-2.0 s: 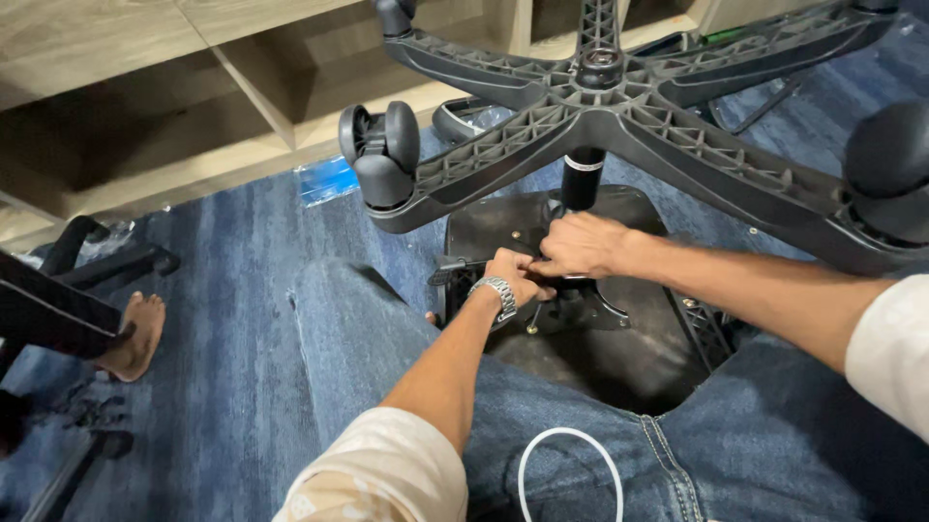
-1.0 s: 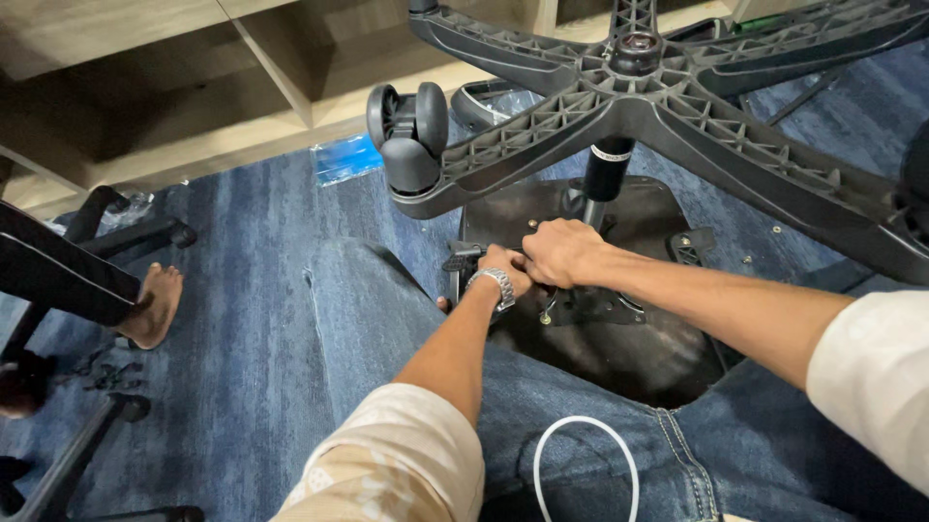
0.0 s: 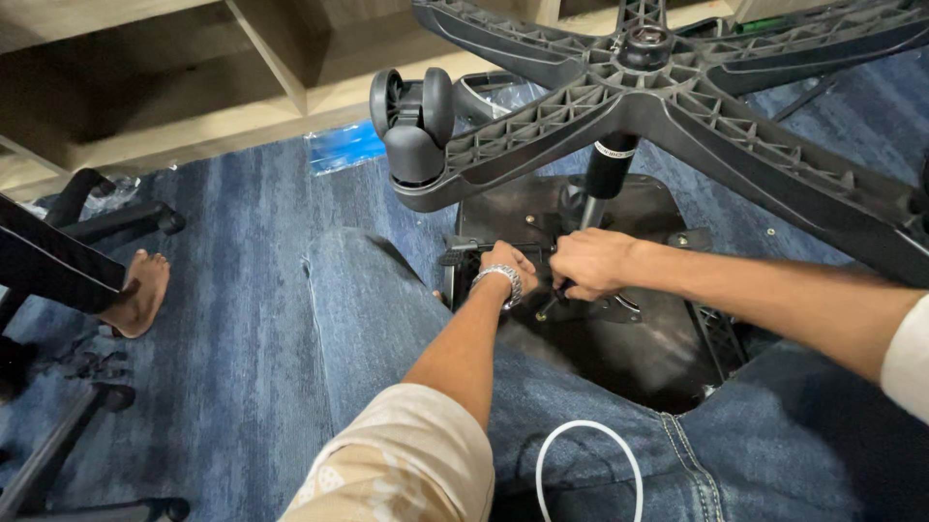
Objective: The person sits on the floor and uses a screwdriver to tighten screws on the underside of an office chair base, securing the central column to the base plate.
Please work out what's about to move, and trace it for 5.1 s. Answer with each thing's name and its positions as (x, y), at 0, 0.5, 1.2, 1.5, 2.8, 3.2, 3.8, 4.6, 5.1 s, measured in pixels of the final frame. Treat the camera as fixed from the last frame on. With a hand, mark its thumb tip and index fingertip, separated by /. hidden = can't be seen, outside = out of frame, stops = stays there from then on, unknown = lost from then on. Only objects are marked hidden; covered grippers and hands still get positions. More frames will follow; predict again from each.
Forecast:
left hand: (536, 281)/(527, 278) (554, 292)/(540, 278) (531, 304)/(521, 284) (545, 299)/(531, 281) (559, 269)/(541, 234) (558, 263)/(537, 239) (561, 260)/(537, 231) (558, 268)/(542, 247) (552, 273)/(536, 251)
right hand: (569, 297)/(557, 285) (536, 268)/(558, 286) (547, 280)/(546, 270) (536, 278)/(537, 257) (556, 239)/(565, 229) (557, 238)/(555, 224) (563, 236)/(557, 219) (563, 247)/(555, 227) (558, 243)/(558, 226)

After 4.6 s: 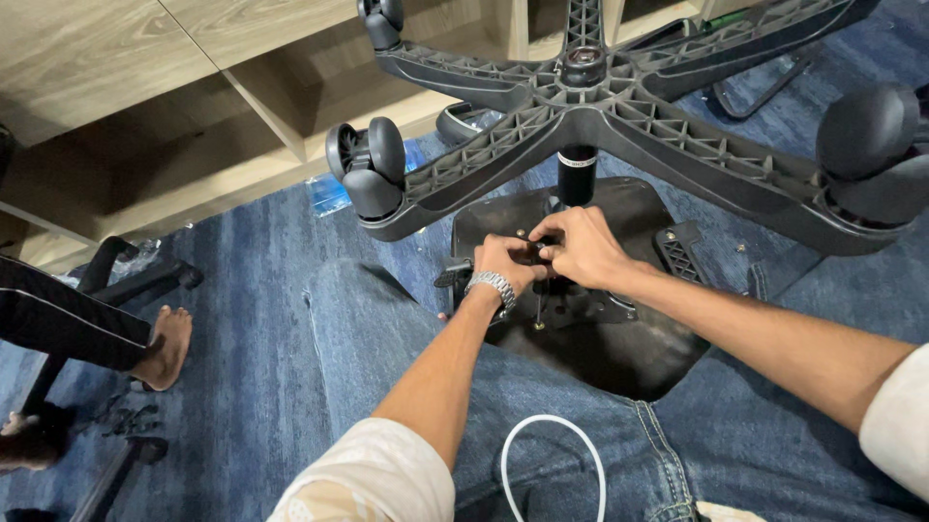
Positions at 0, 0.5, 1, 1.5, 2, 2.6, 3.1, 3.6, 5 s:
left hand: (546, 272)/(530, 253) (542, 277)/(526, 257) (437, 229)/(448, 236) (361, 198)/(379, 209) (381, 222)/(405, 219) (353, 202)/(412, 182) (426, 200)/(463, 197) (324, 184)/(442, 178) (518, 284)/(526, 256)

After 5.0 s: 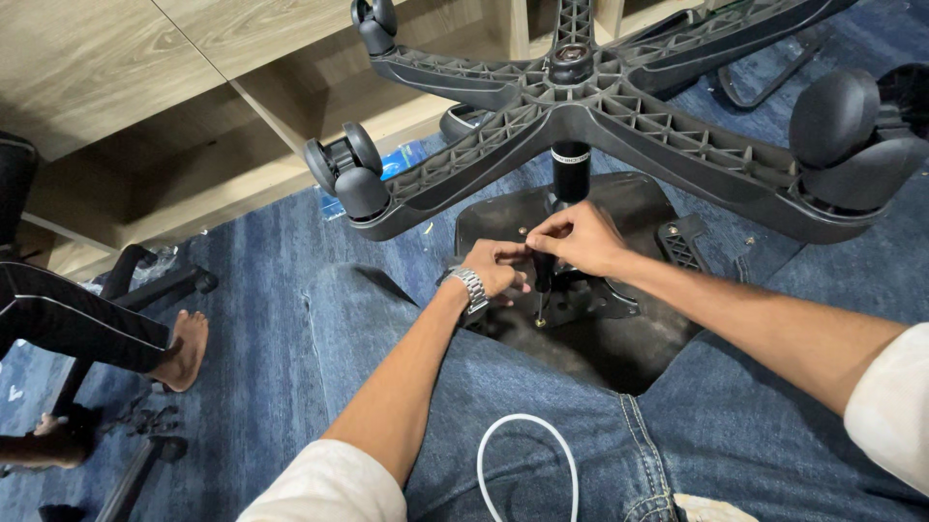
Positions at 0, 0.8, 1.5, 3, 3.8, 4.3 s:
left hand: (524, 280)/(532, 252) (376, 214)/(401, 218) (441, 243)/(446, 246) stops
right hand: (535, 244)/(536, 236) (541, 232)/(542, 219) (539, 235)/(544, 226) (540, 236)/(543, 225) (534, 237)/(534, 227) (548, 236)/(538, 218)

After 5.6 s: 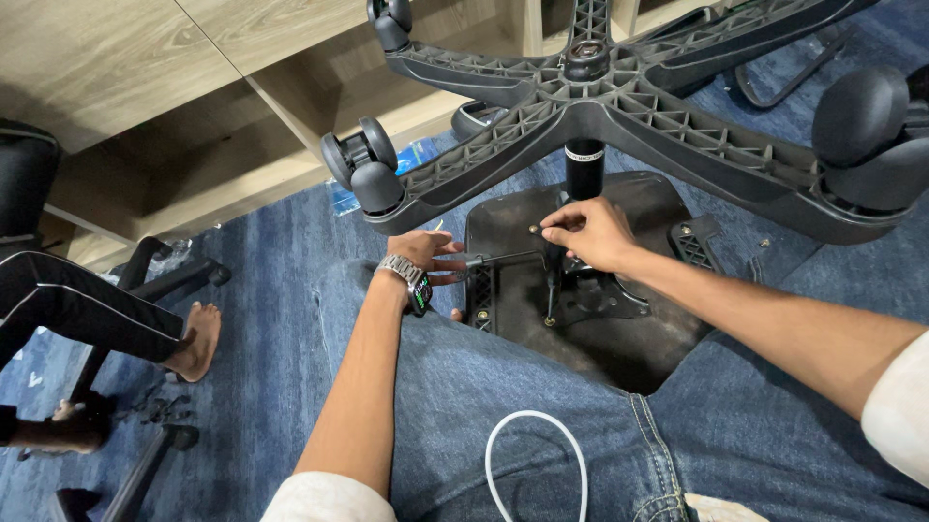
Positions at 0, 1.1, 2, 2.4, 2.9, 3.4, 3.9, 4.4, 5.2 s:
right hand: (549, 236)/(548, 227) (559, 231)/(549, 214) (557, 227)/(551, 214) (556, 232)/(559, 202) (547, 237)/(552, 226) stops

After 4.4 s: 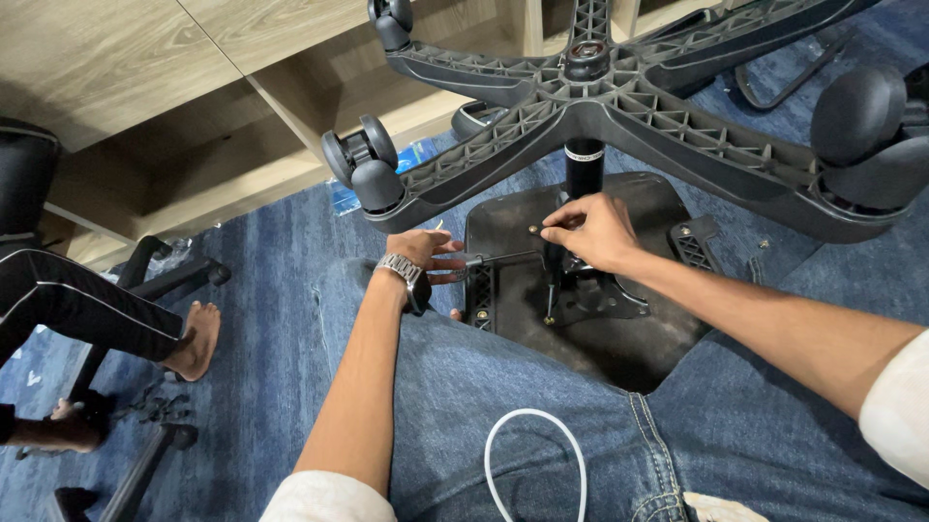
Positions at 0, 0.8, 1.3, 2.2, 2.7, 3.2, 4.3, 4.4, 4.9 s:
left hand: (447, 236)/(448, 237) (445, 236)/(448, 237) (444, 235)/(447, 236) (443, 234)/(448, 237) (445, 236)/(448, 237) (506, 248)/(499, 234) (561, 251)/(543, 229) stops
right hand: (548, 234)/(550, 223) (551, 233)/(547, 222) (548, 235)/(548, 223) (544, 237)/(546, 222) (554, 234)/(553, 217) (554, 235)/(551, 218) (552, 227)/(547, 213) (556, 227)/(543, 216) (549, 215)/(577, 236)

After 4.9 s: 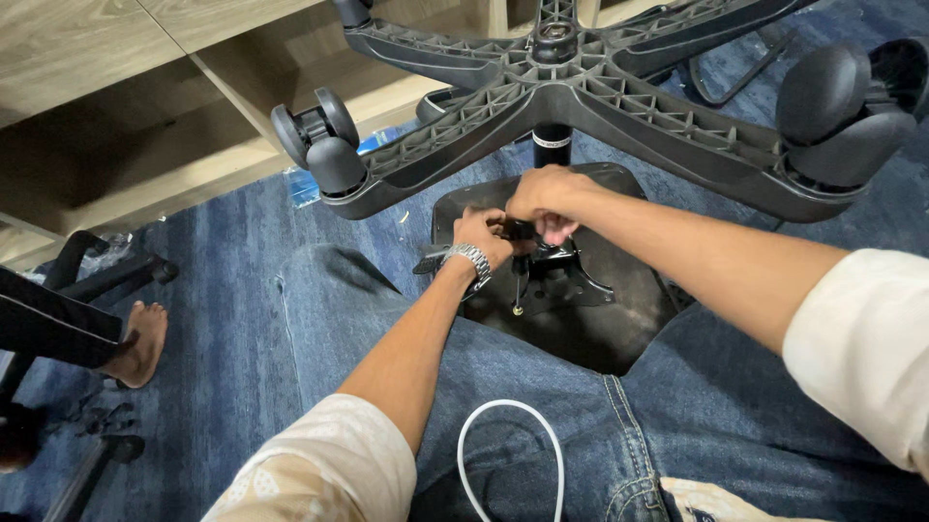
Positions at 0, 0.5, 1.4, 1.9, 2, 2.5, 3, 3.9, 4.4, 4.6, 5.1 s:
right hand: (516, 210)/(544, 231) (525, 231)/(527, 219) (527, 230)/(514, 213) (514, 225)/(531, 217) (520, 228)/(530, 215) (522, 230)/(519, 210) (525, 229)/(514, 213) (511, 232)/(516, 211) (520, 235)/(510, 215) (523, 235)/(509, 219) (506, 232)/(521, 222)

